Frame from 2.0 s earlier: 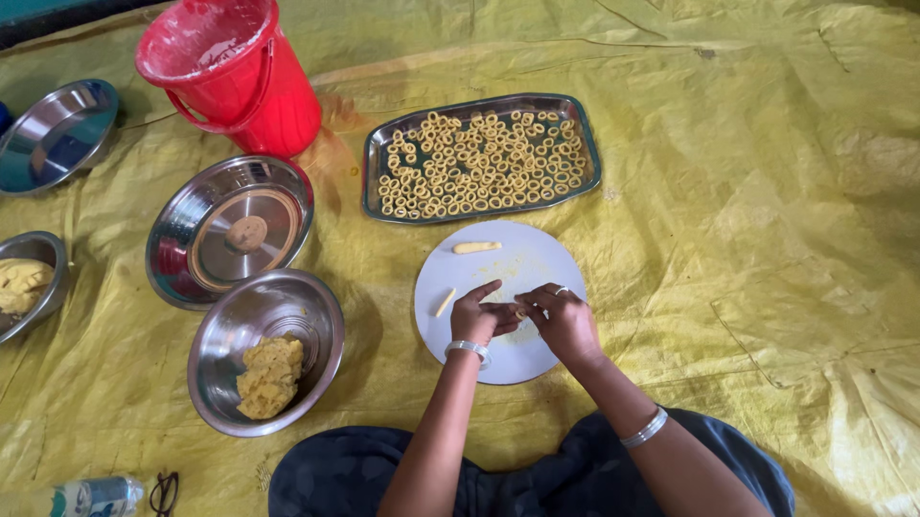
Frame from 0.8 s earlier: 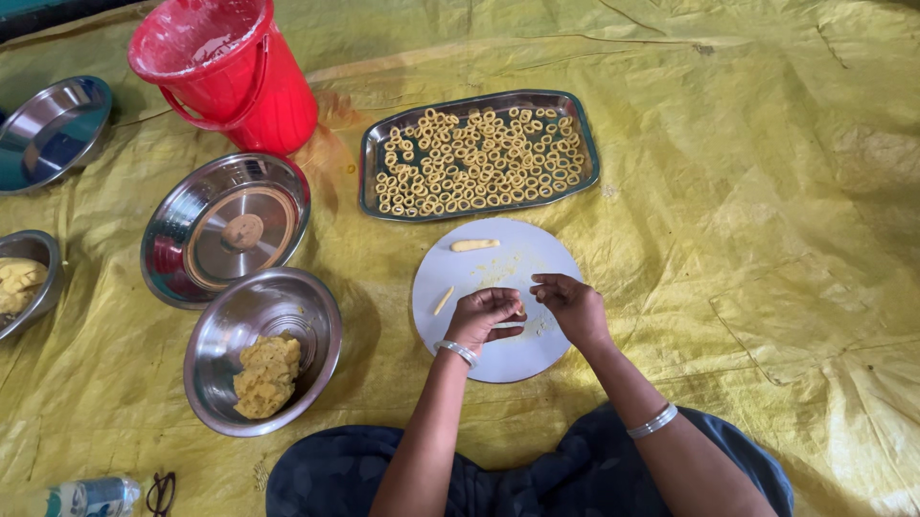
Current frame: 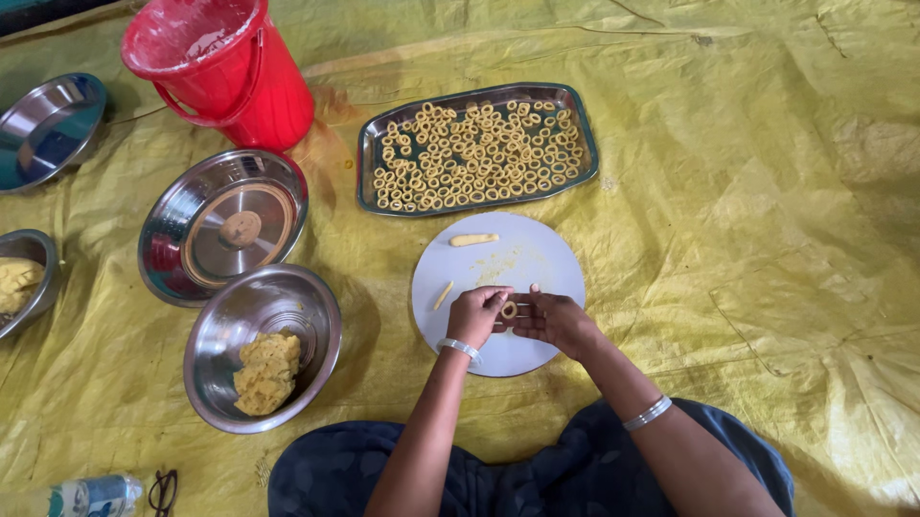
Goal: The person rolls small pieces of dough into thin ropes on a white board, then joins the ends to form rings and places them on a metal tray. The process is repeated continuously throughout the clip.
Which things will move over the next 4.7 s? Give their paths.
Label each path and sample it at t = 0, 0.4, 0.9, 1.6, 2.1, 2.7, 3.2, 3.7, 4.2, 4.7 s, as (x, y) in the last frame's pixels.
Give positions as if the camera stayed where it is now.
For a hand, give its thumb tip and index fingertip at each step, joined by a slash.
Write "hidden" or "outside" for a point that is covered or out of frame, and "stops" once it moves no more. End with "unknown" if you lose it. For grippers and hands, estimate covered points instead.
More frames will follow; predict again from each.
small dough ring: (509, 310) (514, 354) hidden hidden hidden hidden hidden hidden hidden hidden
thin dough rope: (443, 294) (443, 294) (441, 300) (476, 316) hidden hidden (490, 297) hidden hidden hidden
left hand: (508, 295)/(514, 292) (463, 308)/(468, 302) (447, 314)/(439, 297) (469, 324)/(466, 315) (397, 280)/(396, 273) (428, 302)/(415, 321) stops
right hand: (533, 286)/(512, 301) (500, 329)/(491, 346) (540, 212)/(557, 172) (507, 286)/(502, 268) (425, 335)/(428, 276) (430, 298)/(454, 242) (476, 241)/(511, 193) (471, 263)/(511, 223) (474, 352)/(500, 299) (447, 367)/(471, 312)

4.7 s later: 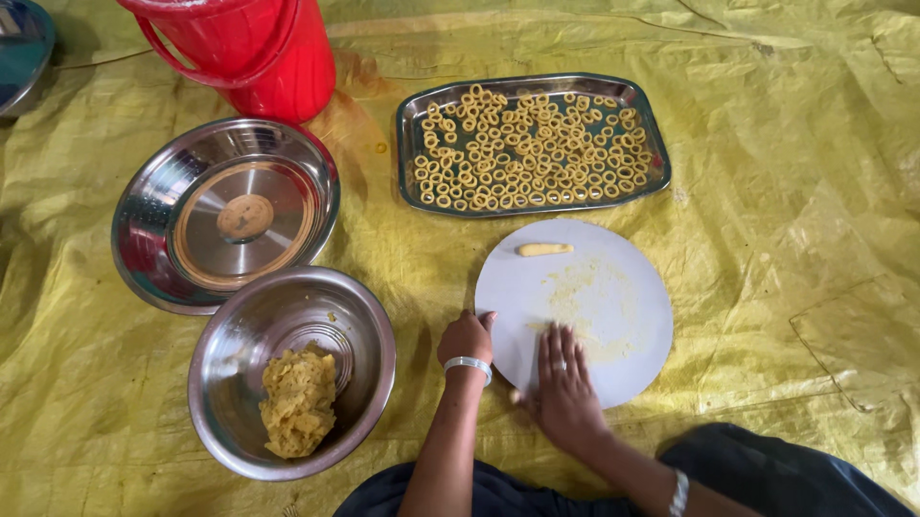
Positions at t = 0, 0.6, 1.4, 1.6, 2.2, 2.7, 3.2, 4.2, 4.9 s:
thin dough rope: hidden (539, 329) (546, 303) (548, 298) (583, 312) (546, 314) (558, 330) (553, 311) (544, 325)
left hand: (492, 312)/(472, 327) (485, 305)/(466, 309) (474, 289)/(445, 266) stops
right hand: (520, 386)/(548, 327) (512, 394)/(549, 333) (538, 374)/(569, 317) (540, 333)/(573, 282) (509, 335)/(541, 286) (539, 353)/(576, 306) (558, 392)/(589, 339) (549, 356)/(576, 307) (526, 379)/(551, 326)

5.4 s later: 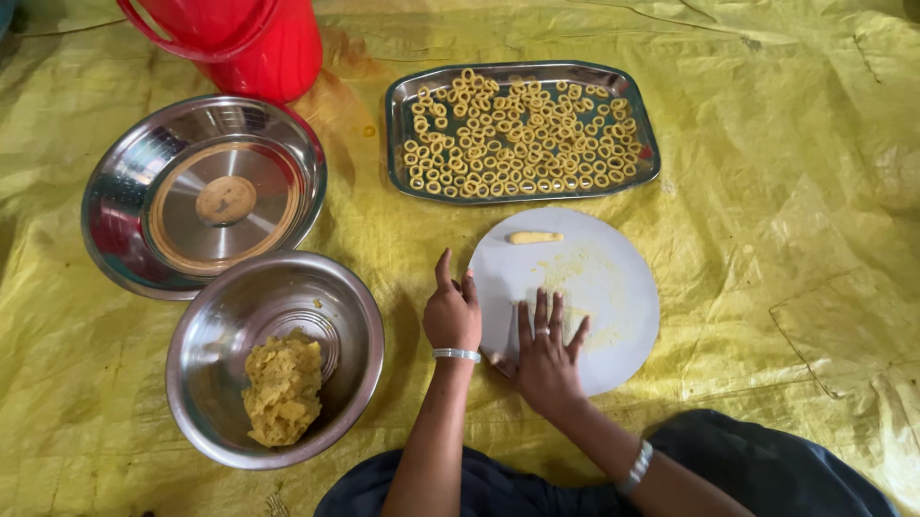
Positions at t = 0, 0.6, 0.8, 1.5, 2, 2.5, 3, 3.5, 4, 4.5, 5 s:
thin dough rope: (543, 311) (556, 313) (588, 311) (572, 308) (554, 313) (564, 317) (558, 316) (563, 334) (571, 337) (571, 344) (597, 329)
left hand: (469, 273)/(443, 251) (535, 330)/(529, 348) (577, 331)/(585, 337) (560, 317)/(584, 342) (553, 309)/(554, 302) (555, 313)/(555, 313) (561, 321)/(554, 309) (556, 334)/(539, 292) (566, 335)/(555, 308) (567, 338)/(558, 315) (556, 341)/(556, 324)
right hand: (500, 354)/(529, 302) (559, 307)/(559, 301) (599, 302)/(597, 295) (588, 311)/(583, 305) (580, 315)/(573, 308) (575, 321)/(576, 309) (567, 326)/(573, 310) (572, 337)/(567, 317) (575, 338)/(563, 330) (580, 347)/(569, 340) (594, 307)/(585, 325)

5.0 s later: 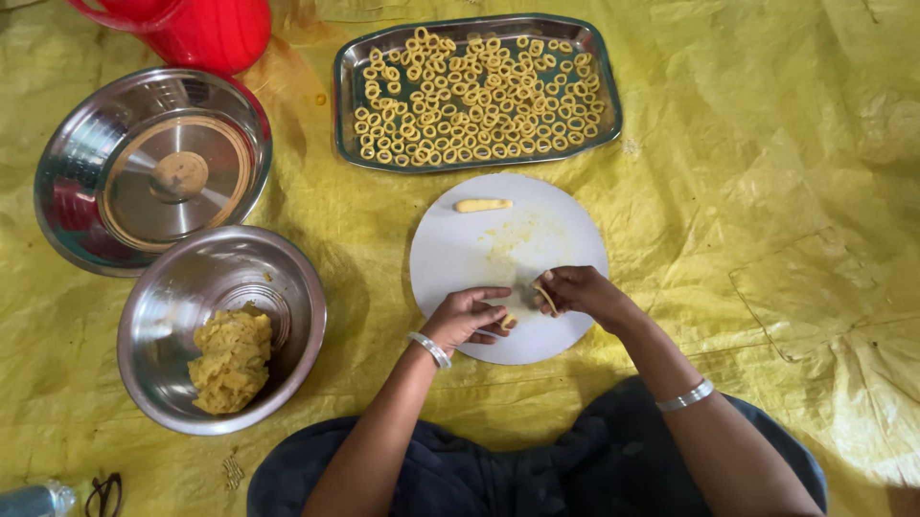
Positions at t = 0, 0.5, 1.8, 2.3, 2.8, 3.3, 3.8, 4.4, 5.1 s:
thin dough rope: (546, 297) (547, 296) (532, 286) (538, 281) (544, 277) hidden hidden hidden hidden
small dough ring: (507, 322) (497, 291) hidden hidden hidden hidden hidden hidden hidden
thick dough log: (483, 205) (483, 205) (493, 206) (497, 222) (541, 261) (541, 272) (518, 263) (495, 272) (495, 265)
left hand: (502, 311)/(508, 293) (496, 283)/(502, 281) (477, 221)/(483, 208) (484, 235)/(477, 211) (526, 266)/(525, 257) (543, 280)/(539, 275) (527, 275)/(511, 227) (537, 334)/(524, 274) (559, 308)/(539, 240)
right hand: (544, 276)/(537, 293) (545, 277)/(536, 284) (542, 290)/(532, 276) (557, 254)/(554, 232) (590, 236)/(588, 215) (598, 236)/(596, 219) stops

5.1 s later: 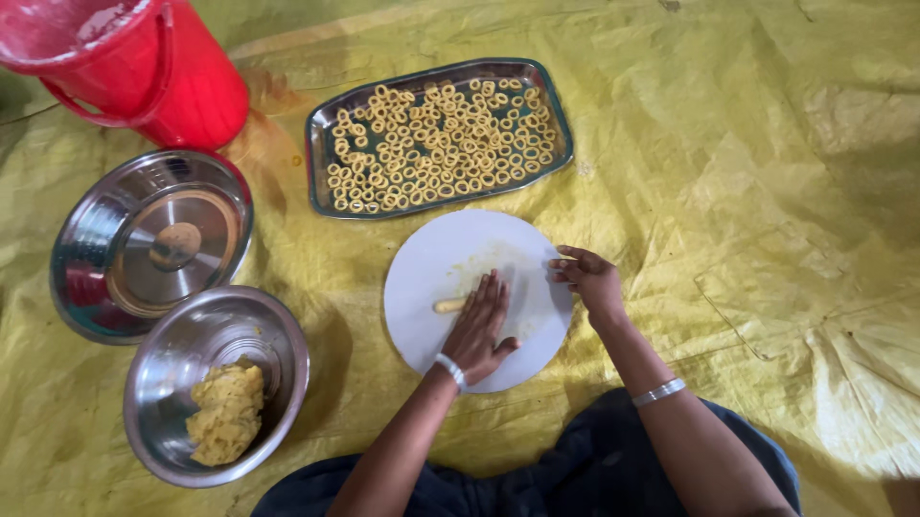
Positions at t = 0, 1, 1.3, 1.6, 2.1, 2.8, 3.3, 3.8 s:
thick dough log: (459, 303) (452, 333) (471, 292) (477, 317) (459, 314) (428, 302) stops
left hand: (529, 337)/(504, 275) (445, 345)/(409, 281) (437, 325)/(405, 281) (438, 320)/(404, 278) (445, 330)/(441, 313) (416, 313)/(411, 298) stops
right hand: (567, 266)/(561, 249) (440, 330)/(464, 274) (437, 246)/(480, 208) (433, 299)/(461, 251) (464, 250)/(498, 209) (461, 259)/(491, 209) (470, 240)/(509, 196) (506, 265)/(551, 226)

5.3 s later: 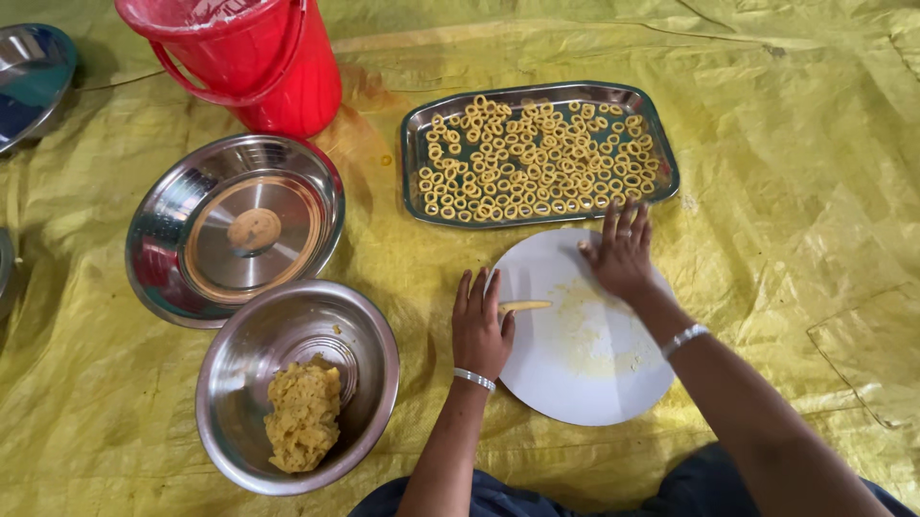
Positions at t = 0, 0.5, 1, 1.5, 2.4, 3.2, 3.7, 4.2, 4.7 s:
thin dough rope: hidden hidden (576, 327) (588, 307) hidden (589, 285) (647, 330) (628, 319) (581, 327)
left hand: (511, 312)/(495, 271) (509, 311)/(493, 270) (509, 309)/(496, 270) (508, 313)/(495, 273) (498, 309)/(490, 268) (517, 318)/(526, 310) (542, 343)/(546, 313) (612, 361)/(610, 389) (576, 330)/(579, 322)
right hand: (575, 240)/(615, 197) (554, 347)/(575, 287) (578, 297)/(595, 248) (571, 270)/(604, 215) (538, 365)/(561, 309) (581, 286)/(586, 279) (657, 311)/(658, 296) (636, 320)/(629, 309) (604, 340)/(601, 329)

